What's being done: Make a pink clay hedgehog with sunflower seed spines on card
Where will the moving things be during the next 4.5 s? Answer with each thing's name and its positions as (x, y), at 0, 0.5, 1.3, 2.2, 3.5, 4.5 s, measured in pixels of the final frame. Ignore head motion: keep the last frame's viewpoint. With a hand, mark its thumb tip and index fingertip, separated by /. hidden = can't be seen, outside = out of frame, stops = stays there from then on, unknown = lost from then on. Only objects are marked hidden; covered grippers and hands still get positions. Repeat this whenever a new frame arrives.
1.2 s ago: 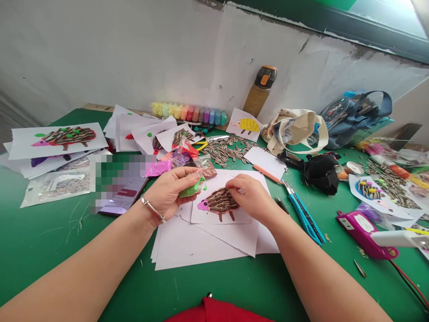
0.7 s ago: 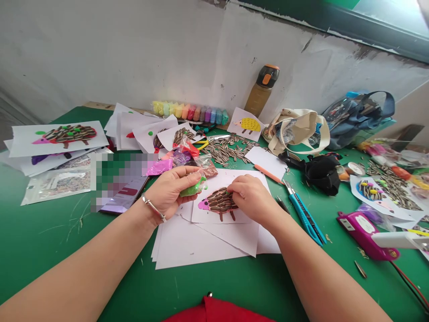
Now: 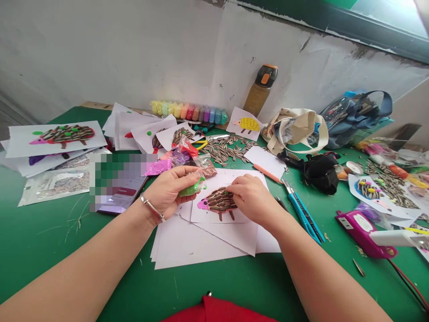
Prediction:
small bag of green clay: (192, 188) (191, 188) (193, 188) (204, 201) (195, 192) (193, 191)
left hand: (206, 173)/(202, 171) (206, 174)/(202, 172) (207, 176)/(203, 173) (217, 184)/(216, 184) (206, 177)/(206, 176) (207, 175)/(206, 175)
right hand: (237, 192)/(226, 196) (229, 186)/(231, 194) (230, 187)/(233, 198) (217, 200)/(208, 198) (239, 170)/(230, 176) (240, 174)/(237, 168)

